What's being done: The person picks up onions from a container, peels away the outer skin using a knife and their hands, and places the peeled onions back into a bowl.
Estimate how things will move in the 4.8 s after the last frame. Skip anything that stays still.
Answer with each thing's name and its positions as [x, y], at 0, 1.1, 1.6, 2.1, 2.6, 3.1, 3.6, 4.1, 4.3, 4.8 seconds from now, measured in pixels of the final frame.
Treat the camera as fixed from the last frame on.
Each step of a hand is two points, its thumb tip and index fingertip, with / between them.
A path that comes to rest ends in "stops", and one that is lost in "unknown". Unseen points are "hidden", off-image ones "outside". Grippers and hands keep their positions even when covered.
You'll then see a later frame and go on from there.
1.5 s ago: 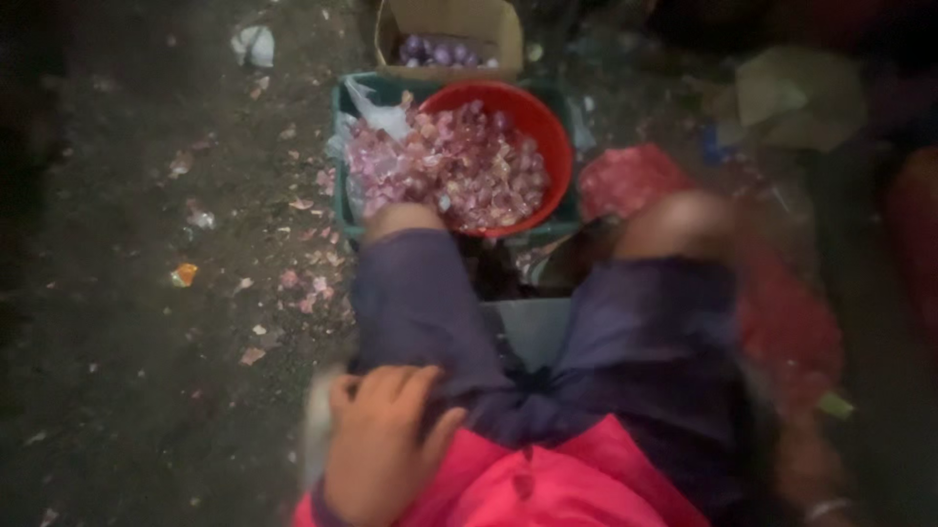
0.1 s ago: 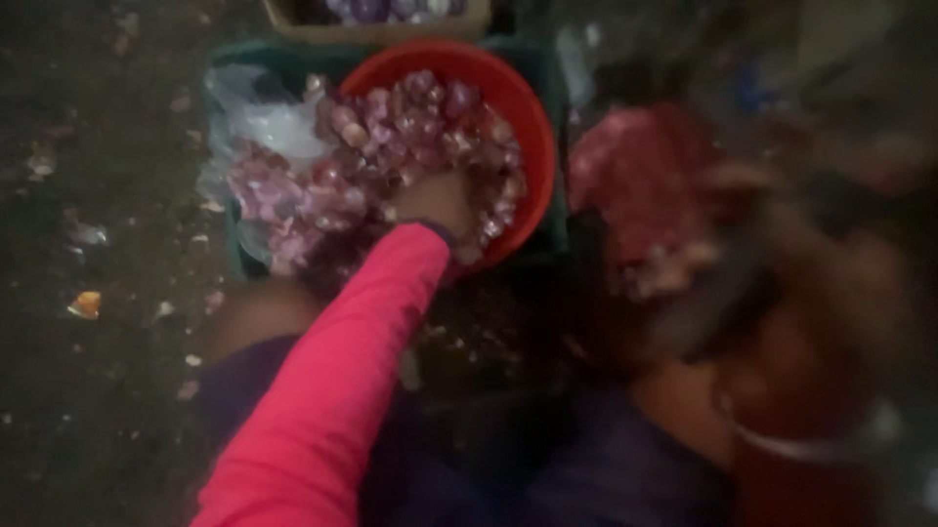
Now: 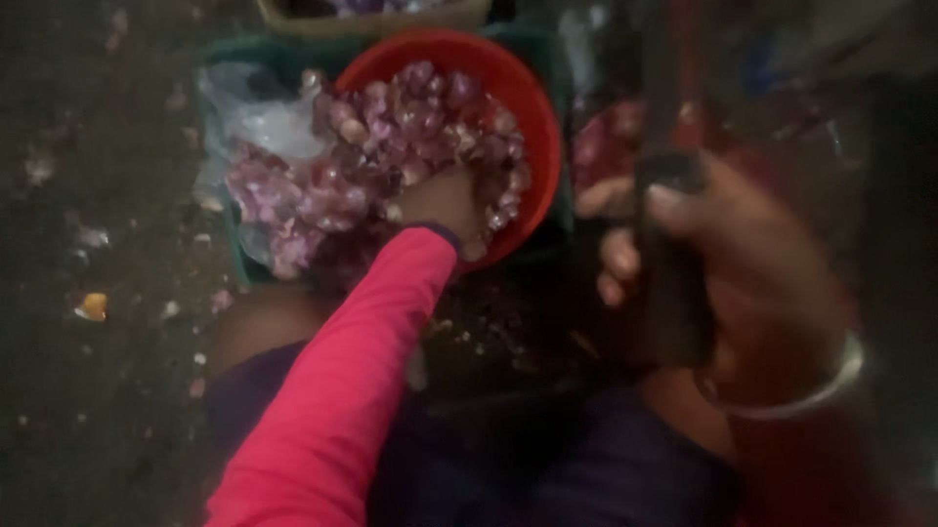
long red and black knife: hidden [745, 54] [576, 37] [532, 61] [549, 45] [575, 41] [579, 51] [497, 67] [501, 73] [526, 69]
small pale peach onion: hidden [446, 124] [442, 105] [468, 146] [492, 155] [511, 160] [501, 163] [470, 185] [464, 190] [488, 176]
left hand: [482, 210]/[470, 189] [462, 136]/[438, 92] [410, 107]/[445, 96] [452, 119]/[466, 133] [456, 124]/[507, 104] [482, 136]/[531, 141] [461, 136]/[503, 141] [438, 116]/[467, 139] [430, 113]/[466, 140] [444, 117]/[502, 152]

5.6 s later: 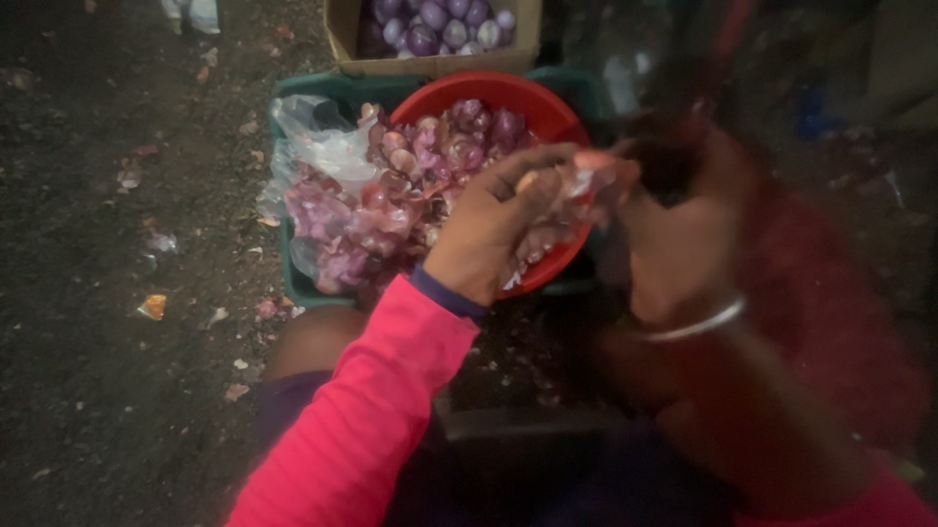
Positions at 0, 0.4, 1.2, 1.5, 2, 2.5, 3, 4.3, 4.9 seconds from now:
long red and black knife: [703, 81] [717, 86] [621, 114] [644, 108] [526, 127] [507, 143] [464, 155] [455, 163] [631, 132]
small pale peach onion: [554, 184] [537, 178] [524, 183] [519, 183] [477, 181] [485, 195] [453, 187] [500, 170] [503, 155]
left hand: [549, 175]/[573, 154] [509, 143]/[549, 150] [520, 156]/[531, 168] [529, 152]/[534, 186] [438, 115]/[498, 160] [450, 124]/[501, 130] [420, 124]/[458, 123] [459, 136]/[482, 139] [492, 143]/[497, 119]
right hand: [609, 161]/[623, 137] [597, 160]/[621, 145] [562, 210]/[589, 168] [569, 197]/[594, 156] [551, 214]/[534, 212] [540, 225]/[522, 223] [511, 255]/[502, 257] [507, 253]/[493, 279] [618, 186]/[592, 208]

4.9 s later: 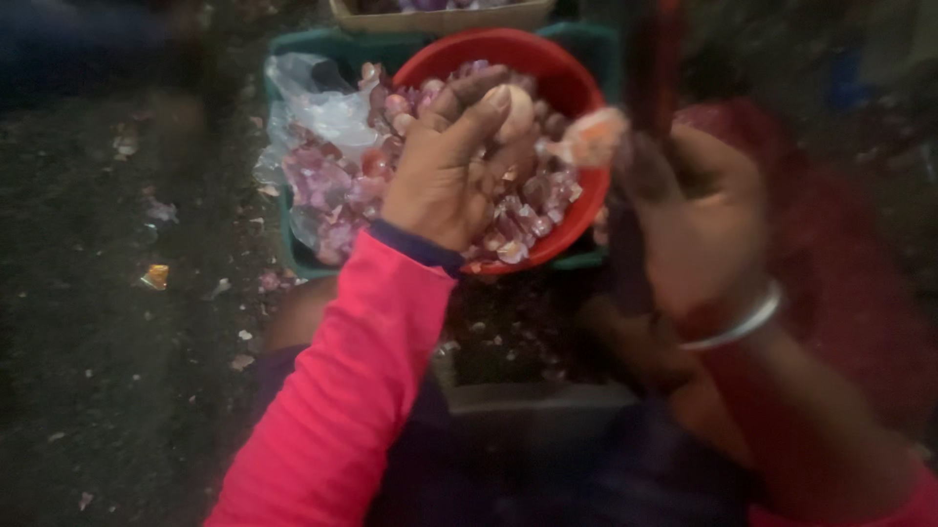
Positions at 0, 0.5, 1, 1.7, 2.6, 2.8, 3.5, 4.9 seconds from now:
long red and black knife: [654, 81] [528, 104] [524, 113] [487, 108] [676, 86] [675, 91] [674, 93] [753, 101]
small pale peach onion: [509, 113] [479, 151] [507, 189] [472, 148] [546, 119] [562, 131] [598, 127] [573, 148]
left hand: [497, 99]/[503, 73] [443, 62]/[489, 118] [478, 92]/[524, 93] [408, 81]/[483, 103] [543, 126]/[552, 101] [538, 124]/[569, 132] [563, 133]/[597, 148] [550, 139]/[576, 134]
right hand: [637, 143]/[605, 170] [555, 181]/[541, 199] [539, 187]/[513, 200] [511, 225]/[495, 246] [633, 122]/[630, 125] [591, 156]/[620, 111] [585, 155]/[623, 93] [654, 103]/[675, 88]

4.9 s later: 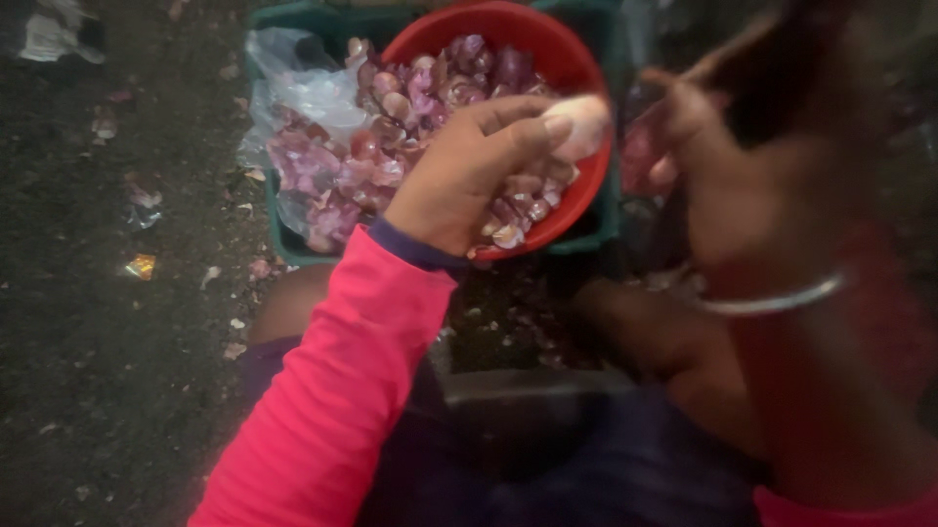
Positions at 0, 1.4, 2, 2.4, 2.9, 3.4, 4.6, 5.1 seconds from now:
long red and black knife: [784, 73] [640, 54] [695, 57] [710, 60] [782, 48] [771, 59] [734, 58] outside
small pale peach onion: [577, 127] [590, 103] [604, 109] [604, 115] [603, 137] [597, 122] [599, 129] [603, 115]
left hand: [553, 118]/[580, 113] [603, 148]/[573, 77] [614, 154]/[576, 93] [615, 165]/[580, 96] [592, 173]/[590, 102] [593, 163]/[601, 65] [584, 167]/[602, 81] [578, 148]/[610, 49]
right hand: [670, 77]/[695, 59] [625, 131]/[628, 121] [650, 125]/[661, 108] [671, 152]/[682, 120] [668, 89]/[682, 74] [651, 81]/[675, 49] [648, 96]/[729, 30] [656, 107]/[726, 14]

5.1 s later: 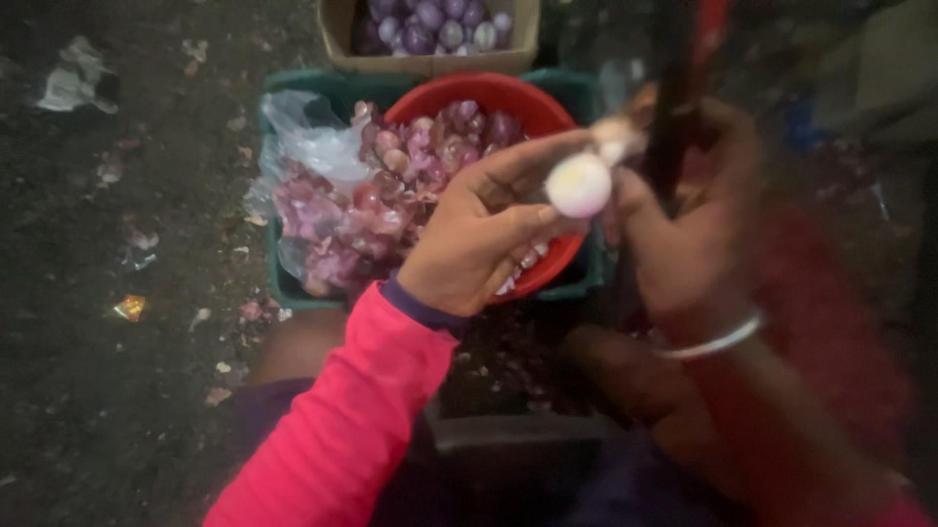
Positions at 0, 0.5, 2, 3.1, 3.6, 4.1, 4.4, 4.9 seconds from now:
long red and black knife: [684, 88] [614, 2] [555, 73] [571, 27] [570, 48] [514, 137] [513, 115] [485, 42]
small pale peach onion: [579, 186] [553, 187] [536, 188] hidden hidden hidden hidden hidden
left hand: [559, 213]/[583, 133] [567, 204]/[569, 123] [529, 188]/[476, 99] [586, 304]/[570, 275] [571, 318]/[564, 300] [576, 343]/[566, 336] [561, 345]/[552, 342] [559, 325]/[549, 325]
right hand: [622, 179]/[673, 111] [590, 179]/[648, 107] [565, 204]/[601, 128] [546, 104]/[564, 58] [529, 145]/[536, 136] [512, 155]/[516, 130] [500, 127]/[518, 122] [495, 129]/[513, 110]

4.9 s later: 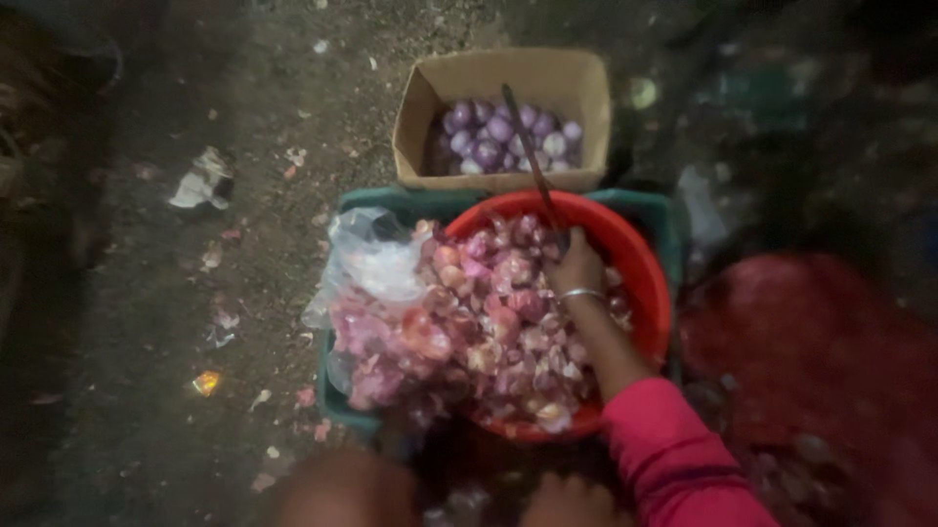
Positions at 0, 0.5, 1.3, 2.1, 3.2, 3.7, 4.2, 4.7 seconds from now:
long red and black knife: [538, 176] [535, 212] [489, 283] [617, 466] hidden hidden [610, 449] [600, 444]
pink-red onion: hidden hidden [570, 423] [553, 455] hidden hidden [536, 440] [546, 452]
left hand: [601, 503]/[591, 496] [594, 435]/[586, 433] [549, 398]/[578, 391] [505, 415]/[568, 388] unknown
right hand: [545, 257]/[566, 238] [547, 284]/[567, 259] [582, 469]/[634, 423] [549, 478]/[574, 430] unknown

